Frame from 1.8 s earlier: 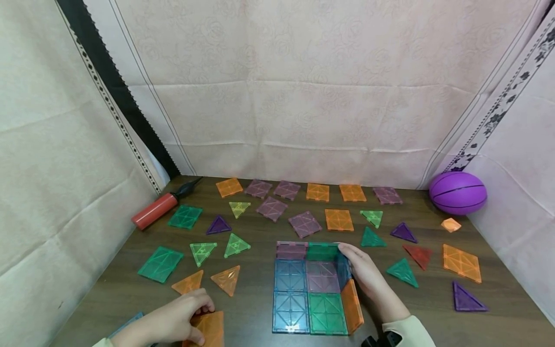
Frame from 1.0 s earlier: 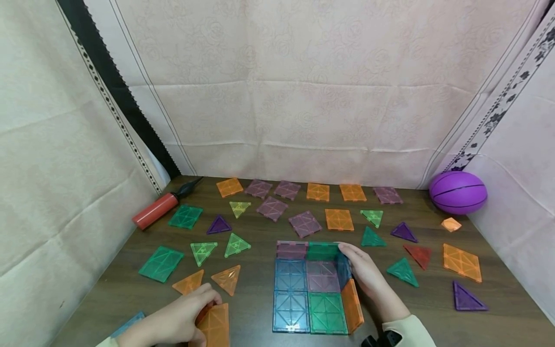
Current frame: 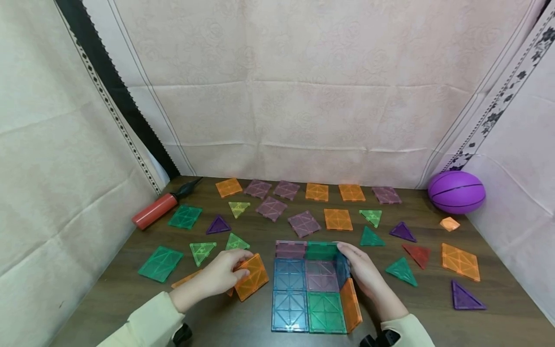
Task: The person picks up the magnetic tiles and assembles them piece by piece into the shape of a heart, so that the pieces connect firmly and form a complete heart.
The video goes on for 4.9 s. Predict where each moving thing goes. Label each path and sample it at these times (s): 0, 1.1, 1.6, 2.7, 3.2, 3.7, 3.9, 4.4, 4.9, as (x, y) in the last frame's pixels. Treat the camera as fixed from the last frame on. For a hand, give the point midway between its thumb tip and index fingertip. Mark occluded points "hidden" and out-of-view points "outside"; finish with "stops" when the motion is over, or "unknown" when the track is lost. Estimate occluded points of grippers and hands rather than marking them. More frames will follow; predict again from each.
orange square magnetic tile: (250, 277) (265, 263) (273, 265) stops
blue square magnetic tile: (127, 329) (127, 329) (127, 329) (127, 329) (133, 333) (134, 332) (135, 330) (136, 325) (161, 316)
left hand: (250, 264) (267, 253) (277, 250) (157, 291) (131, 320) (138, 326) (137, 324) (139, 316) (162, 301)

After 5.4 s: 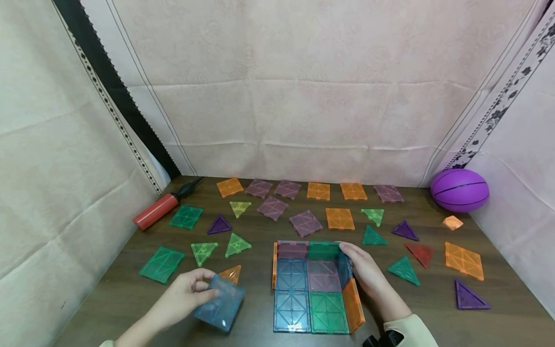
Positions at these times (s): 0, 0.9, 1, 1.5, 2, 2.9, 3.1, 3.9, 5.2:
blue square magnetic tile: (219, 303) (255, 303) (256, 303) (265, 304) (272, 304) (272, 304) (273, 304) (272, 305) (257, 307)
left hand: (217, 285) (250, 288) (252, 289) (266, 288) (277, 291) (276, 291) (276, 291) (276, 290) (260, 305)

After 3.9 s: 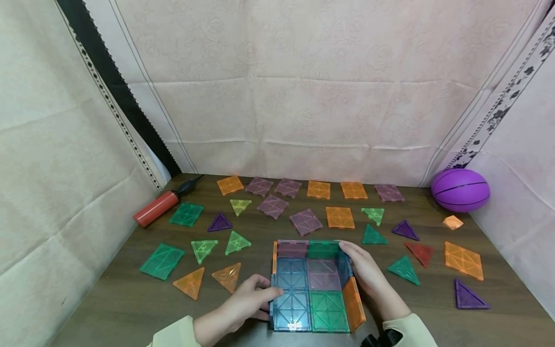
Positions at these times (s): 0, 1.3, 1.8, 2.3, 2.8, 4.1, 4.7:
blue square magnetic tile: (271, 303) (258, 304) (260, 301) (267, 301) (272, 300) stops
left hand: (275, 288) (259, 302) (260, 302) (271, 302) (278, 289) (180, 240) (161, 255)

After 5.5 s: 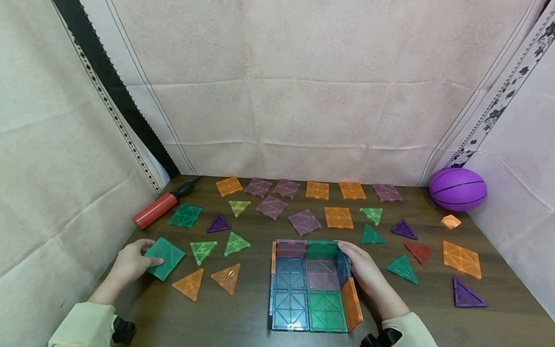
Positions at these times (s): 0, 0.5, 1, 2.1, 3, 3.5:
green square magnetic tile: (163, 258) (169, 251) (238, 237) (336, 325) stops
left hand: (156, 250) (161, 242) (233, 228) (339, 322) (335, 315) (279, 258)
right hand: (337, 243) (336, 242) (337, 242) (335, 243) (335, 242) (372, 226)

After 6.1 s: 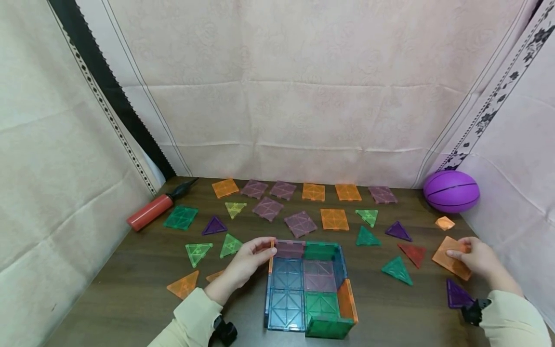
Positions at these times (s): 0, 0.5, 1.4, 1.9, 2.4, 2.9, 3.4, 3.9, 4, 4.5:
orange square magnetic tile: (271, 263) (271, 263) (271, 263) (271, 263) (271, 263) (271, 263) (268, 257) (265, 252) stops
blue square magnetic tile: (267, 301) (267, 301) (267, 301) (267, 301) (267, 301) (267, 301) (264, 291) (263, 283) stops
green square magnetic tile: (330, 329) (330, 329) (330, 329) (330, 329) (330, 329) (330, 329) (326, 321) (322, 311) stops
orange square magnetic tile: (454, 257) (433, 223) (290, 305) (286, 326) (288, 324) (290, 325) (285, 317) (282, 309) stops
multicolored magnetic tile box: (307, 287) (307, 287) (307, 287) (307, 287) (307, 287) (307, 287) (303, 281) (300, 275) stops
left hand: (274, 245) (274, 245) (273, 245) (273, 245) (272, 246) (270, 272) (269, 279) (266, 275) (268, 276) (269, 285)
right hand: (454, 245) (438, 215) (295, 297) (282, 325) (283, 321) (335, 290) (331, 296) (325, 287) stops

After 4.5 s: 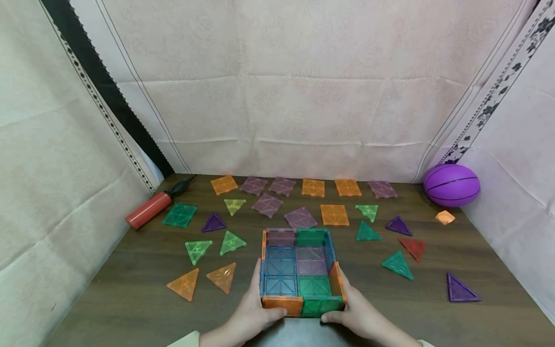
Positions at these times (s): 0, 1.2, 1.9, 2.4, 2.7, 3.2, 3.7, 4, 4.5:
orange square magnetic tile: (335, 215) (335, 215) (333, 216) (322, 202) (294, 225) (280, 242) stops
left hand: (269, 282) (268, 274) (268, 274) (268, 275) (268, 274) (268, 273) (264, 256) (265, 243) unknown
right hand: (324, 286) (335, 210) (330, 215) (318, 205) (290, 226) (276, 243) (283, 226) (301, 212) (303, 217)

